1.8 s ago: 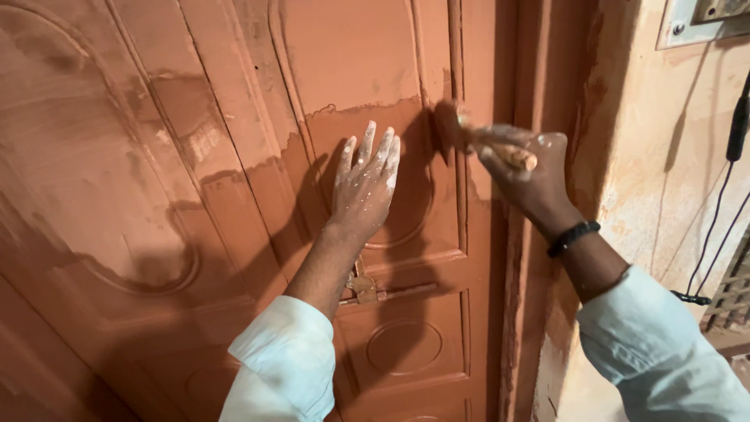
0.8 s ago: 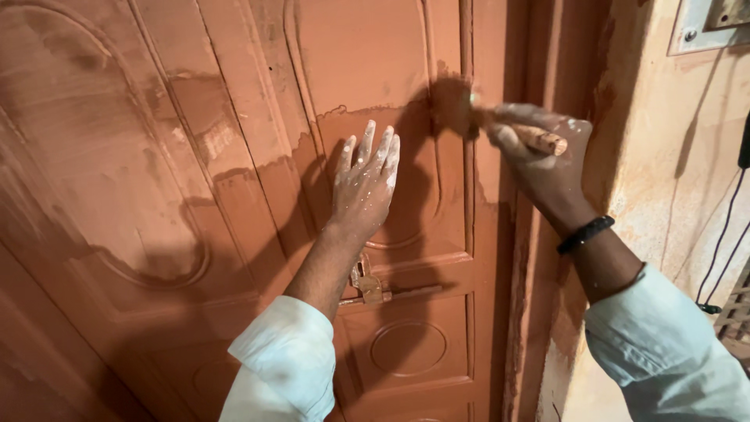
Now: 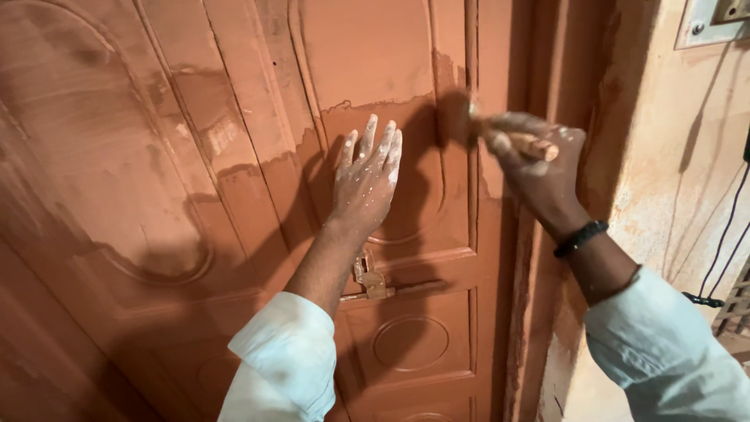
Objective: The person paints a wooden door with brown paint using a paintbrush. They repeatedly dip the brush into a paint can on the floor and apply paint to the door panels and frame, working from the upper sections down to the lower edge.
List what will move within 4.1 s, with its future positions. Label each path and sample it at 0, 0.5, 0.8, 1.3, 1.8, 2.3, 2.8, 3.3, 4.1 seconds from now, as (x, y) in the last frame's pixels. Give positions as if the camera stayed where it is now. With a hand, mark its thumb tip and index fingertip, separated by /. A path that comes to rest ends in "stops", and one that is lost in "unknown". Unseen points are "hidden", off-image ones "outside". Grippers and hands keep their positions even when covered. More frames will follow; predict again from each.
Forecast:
wooden-handled paintbrush: (484, 127) (480, 180) (463, 233) (405, 261) (373, 184) (329, 189) (330, 187) (333, 183) (349, 185)
left hand: (389, 168)/(395, 132) (382, 175)/(389, 139) (378, 183)/(385, 150) (326, 191)/(330, 157) (290, 198)/(287, 154) (257, 193)/(256, 153) (264, 194)/(264, 156) stops
right hand: (494, 131)/(487, 121) (487, 196)/(485, 178) (462, 262)/(465, 242) (399, 276)/(404, 267) (385, 199)/(388, 194) (329, 213)/(325, 200) (335, 204)/(332, 195) (340, 193)/(335, 179) (356, 195)/(355, 184)

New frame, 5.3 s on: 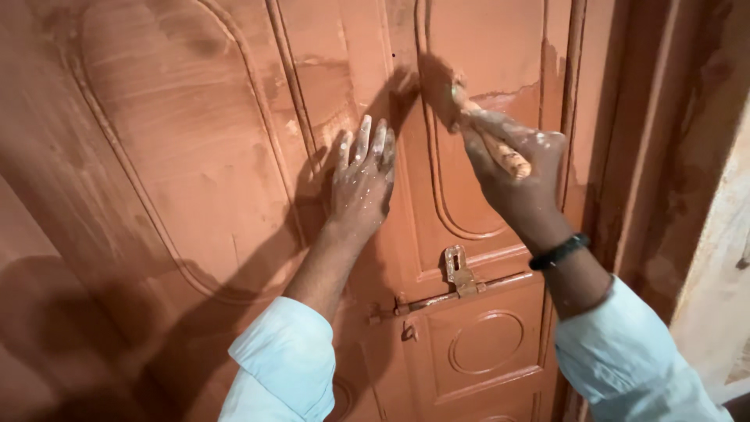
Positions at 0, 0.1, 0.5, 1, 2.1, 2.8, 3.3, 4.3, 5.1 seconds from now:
wooden-handled paintbrush: (468, 113) (458, 122) (448, 121) (457, 236) (481, 246) (562, 191) (591, 81) (567, 181) (494, 375)
left hand: (378, 179)/(388, 133) (379, 175)/(387, 131) (366, 160)/(370, 125) (369, 168)/(370, 129) (388, 176)/(390, 140) (438, 174)/(440, 143) (442, 168)/(446, 135) (470, 194)/(477, 157) (432, 411)/(394, 357)
right hand: (466, 131)/(466, 118) (454, 137)/(453, 123) (459, 156)/(446, 136) (467, 245)/(440, 242) (506, 273)/(487, 267) (569, 211)/(558, 203) (596, 107)/(594, 99) (577, 215)/(573, 197) (562, 371)/(527, 372)

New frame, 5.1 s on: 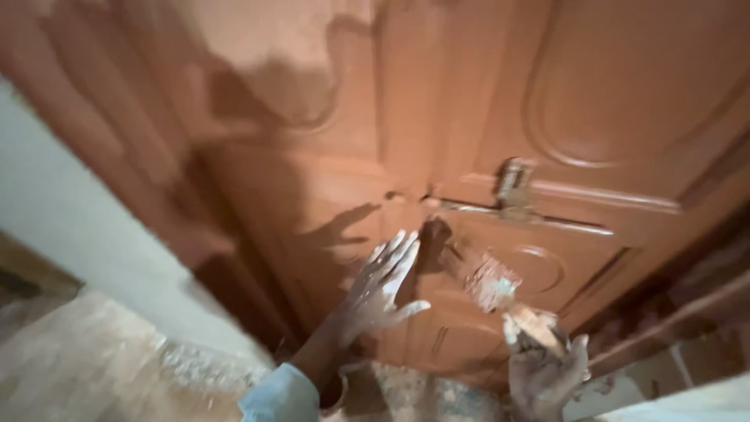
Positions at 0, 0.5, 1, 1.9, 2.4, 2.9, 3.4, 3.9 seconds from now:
wooden-handled paintbrush: (511, 307) (407, 392) (363, 403) (343, 402) (436, 363) (734, 374) outside outside
left hand: (426, 306)/(414, 245) (319, 408)/(309, 358) outside/(299, 386) outside/(302, 391) (336, 366)/(329, 328) (522, 295)/(533, 236) (641, 271)/(691, 214) (709, 188)/outside
right hand: (588, 343)/(548, 323) (447, 392)/(430, 385) (374, 403)/(371, 399) (356, 393)/(349, 387) (473, 375)/(453, 371) outside outside outside

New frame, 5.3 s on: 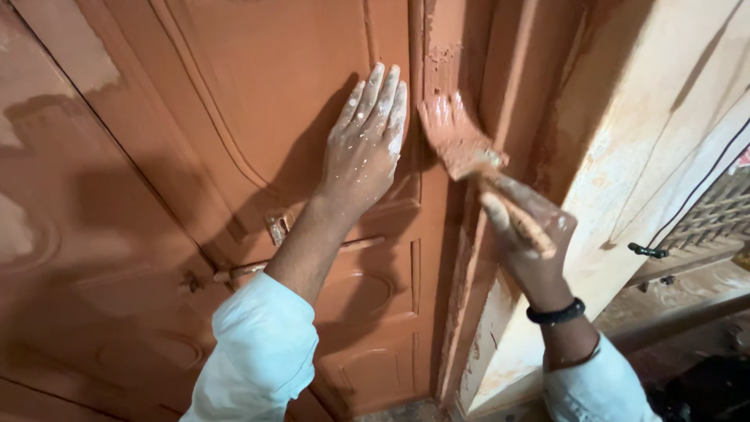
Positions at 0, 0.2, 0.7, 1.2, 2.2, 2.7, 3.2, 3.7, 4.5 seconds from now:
wooden-handled paintbrush: (487, 175) (487, 209) (501, 92) (484, 80) (516, 11) (534, 17) (489, 139) (476, 172) (470, 179)
left hand: (388, 130)/(398, 86) (394, 133)/(402, 90) (377, 99)/(394, 51) (379, 69)/(393, 14) (388, 40)/outside (389, 38)/outside (394, 56)/outside (399, 68)/(418, 10) (406, 69)/(422, 18)
right hand: (487, 198)/(492, 182) (487, 234)/(497, 219) (484, 93)/(490, 82) (477, 101)/(483, 88) (502, 46)/(510, 36) (526, 40)/(531, 29) (478, 153)/(483, 136) (468, 171)/(462, 169) (463, 217)/(452, 200)

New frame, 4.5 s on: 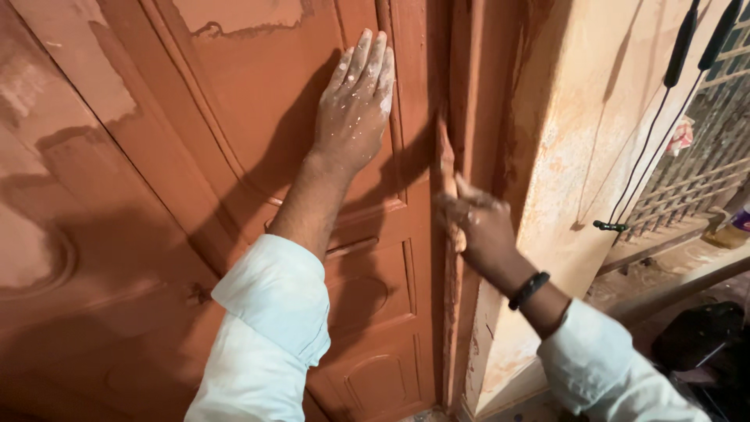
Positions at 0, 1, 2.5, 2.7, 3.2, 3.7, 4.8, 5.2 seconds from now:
wooden-handled paintbrush: (448, 176) (451, 160) (442, 261) (441, 211) (464, 7) (442, 65) outside outside
left hand: (382, 85)/(391, 41) (366, 104)/(372, 62) (375, 159)/(377, 128) (373, 157)/(374, 125) (371, 116)/(373, 79) (348, 82)/(353, 34) (285, 23)/outside (277, 12)/outside
right hand: (446, 211)/(434, 197) (443, 178)/(448, 155) (441, 278)/(438, 264) (439, 228)/(437, 214) (452, 31)/(459, 9) (437, 84)/(438, 65) (400, 26)/(405, 8) outside

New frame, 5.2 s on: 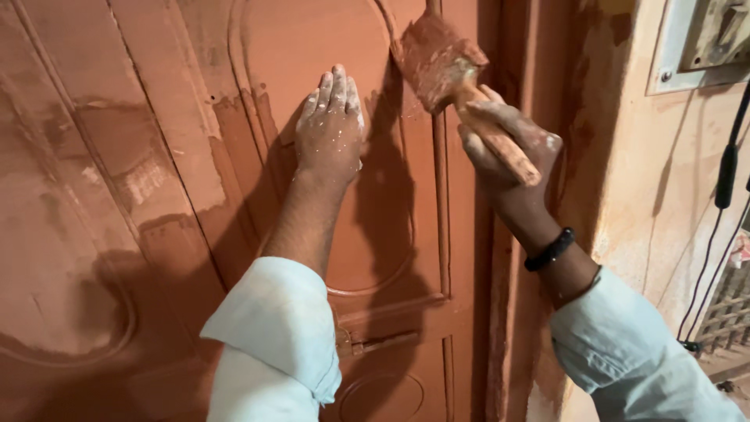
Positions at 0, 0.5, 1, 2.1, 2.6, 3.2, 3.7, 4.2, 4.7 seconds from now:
wooden-handled paintbrush: (466, 94) (460, 113) (466, 122) (457, 172) (461, 118) (456, 258) (467, 322) (504, 99) (499, 79)
left hand: (350, 134)/(348, 65) (345, 136)/(349, 65) (346, 140)/(349, 64) (350, 125)/(349, 61) (350, 165)/(347, 71) (360, 190)/(346, 77) (361, 198)/(347, 93) (398, 176)/(384, 52) (403, 169)/(397, 51)
right hand: (464, 133)/(473, 111) (458, 146)/(454, 130) (463, 154)/(465, 129) (452, 184)/(471, 182) (457, 142)/(466, 127) (452, 278)/(458, 262) (469, 342)/(472, 327) (509, 129)/(509, 108) (503, 100)/(508, 79)

